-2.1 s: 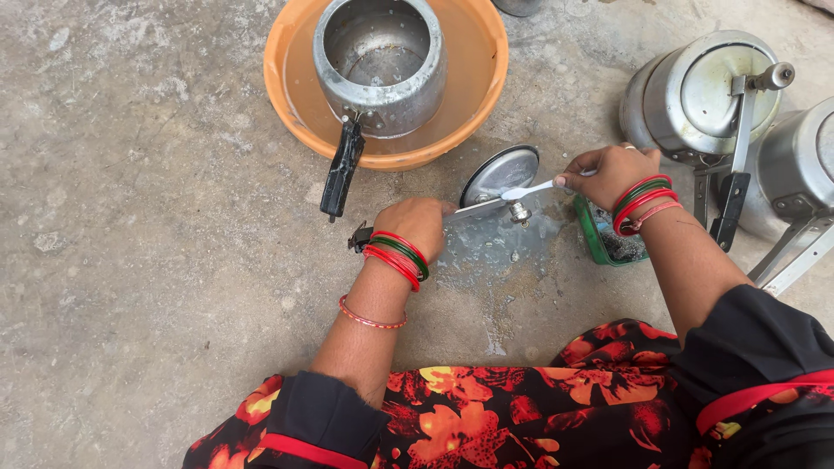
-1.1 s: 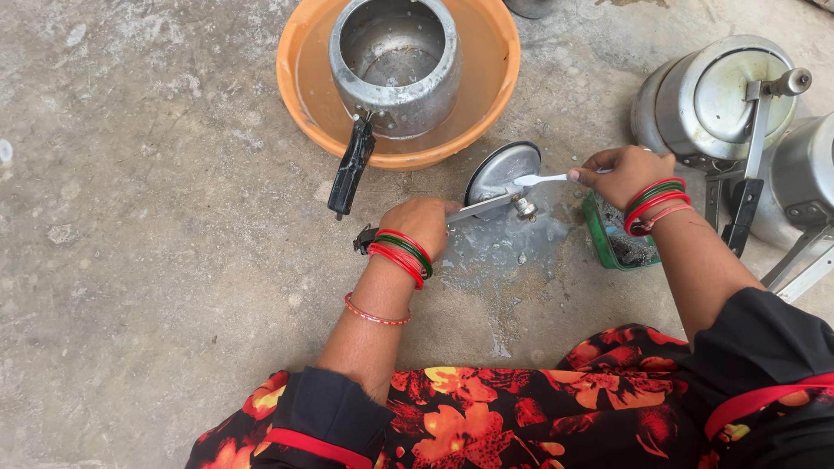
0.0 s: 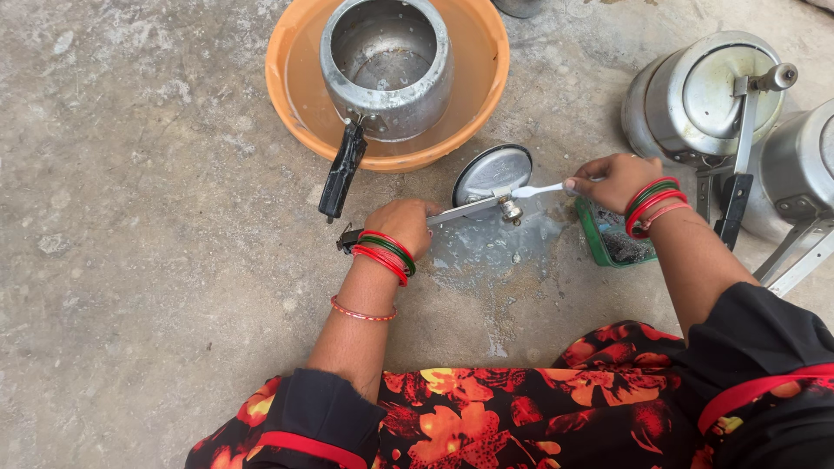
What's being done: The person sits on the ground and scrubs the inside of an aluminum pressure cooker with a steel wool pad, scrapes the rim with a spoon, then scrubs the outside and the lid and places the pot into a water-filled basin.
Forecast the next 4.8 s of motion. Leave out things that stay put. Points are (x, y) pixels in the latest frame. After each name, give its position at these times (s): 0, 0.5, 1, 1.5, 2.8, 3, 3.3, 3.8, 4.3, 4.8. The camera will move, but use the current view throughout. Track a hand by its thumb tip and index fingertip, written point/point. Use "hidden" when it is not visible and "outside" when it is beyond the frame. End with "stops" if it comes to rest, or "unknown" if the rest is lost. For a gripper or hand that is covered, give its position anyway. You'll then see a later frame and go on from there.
small pressure cooker lid with black handle: (493, 184) (477, 200) (478, 199) (476, 198) (457, 229) (456, 229) (457, 228) (458, 229) (458, 226) (466, 223)
white toothbrush: (547, 188) (512, 201) (499, 207) (495, 202) (499, 214) (505, 231) (495, 209) (470, 191) (522, 249) (499, 253)
left hand: (421, 232)/(443, 215) (450, 237)/(447, 236) (448, 236)/(461, 202) (456, 229)/(460, 200) (461, 258)/(441, 195) (460, 257)/(436, 195) (462, 257)/(439, 195) (460, 256)/(440, 194) (464, 252)/(439, 190) (431, 217)/(447, 202)
right hand: (558, 189)/(571, 187) (521, 203)/(523, 224) (498, 215)/(495, 238) (493, 209)/(496, 222) (500, 219)/(513, 237) (503, 240)/(516, 258) (494, 219)/(512, 241) (465, 196)/(486, 210) (533, 254)/(555, 270) (519, 259)/(520, 258)

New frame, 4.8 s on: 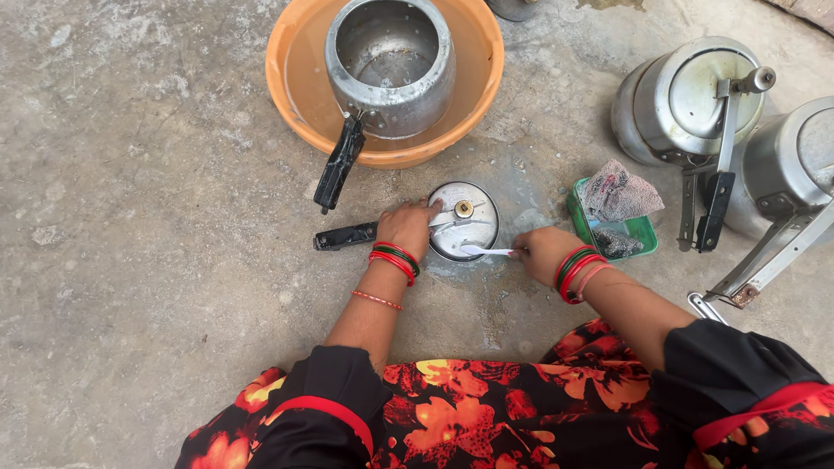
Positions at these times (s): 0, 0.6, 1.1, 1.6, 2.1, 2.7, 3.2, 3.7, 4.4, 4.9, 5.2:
small pressure cooker lid with black handle: (460, 221) (463, 206) (463, 205) (463, 206) (463, 204) (491, 193) (470, 186) stops
white toothbrush: (493, 251) (469, 246) (483, 245) (482, 242) (541, 189) (531, 145) (523, 161) (485, 186) (511, 168) (483, 179) (485, 186)
left hand: (426, 215)/(442, 201) (429, 229)/(441, 198) (422, 225)/(444, 198) (421, 223)/(444, 198) (439, 228)/(434, 212) (466, 223)/(462, 215) (470, 198)/(454, 185) (460, 196)/(450, 171) (466, 200)/(456, 173) (456, 199)/(453, 176) (460, 196)/(462, 144)
right hand: (512, 257)/(513, 256) (491, 253)/(495, 253) (504, 248)/(507, 247) (508, 237)/(509, 236) (564, 195)/(567, 198) (538, 167)/(527, 170) (534, 178)/(531, 191) (500, 195)/(507, 204) (515, 174)/(518, 191) (500, 184)/(509, 197) (503, 192)/(513, 204)

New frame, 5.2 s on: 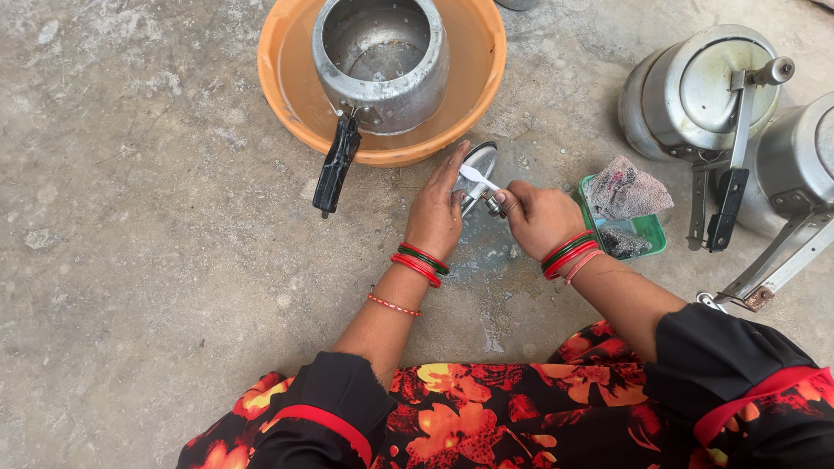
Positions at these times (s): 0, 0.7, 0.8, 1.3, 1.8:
small pressure cooker lid with black handle: (474, 182) (469, 182) (468, 181) (473, 182) (465, 204)
white toothbrush: (487, 182) (483, 179) (491, 166) (518, 173) (499, 201)
left hand: (462, 194)/(464, 140) (463, 196)/(461, 138) (463, 197)/(459, 140) (465, 194)/(460, 156) (463, 230)/(441, 185)
right hand: (506, 189)/(516, 201) (502, 182)/(511, 194) (505, 177)/(513, 192) (524, 184)/(533, 194) (512, 212)/(516, 218)

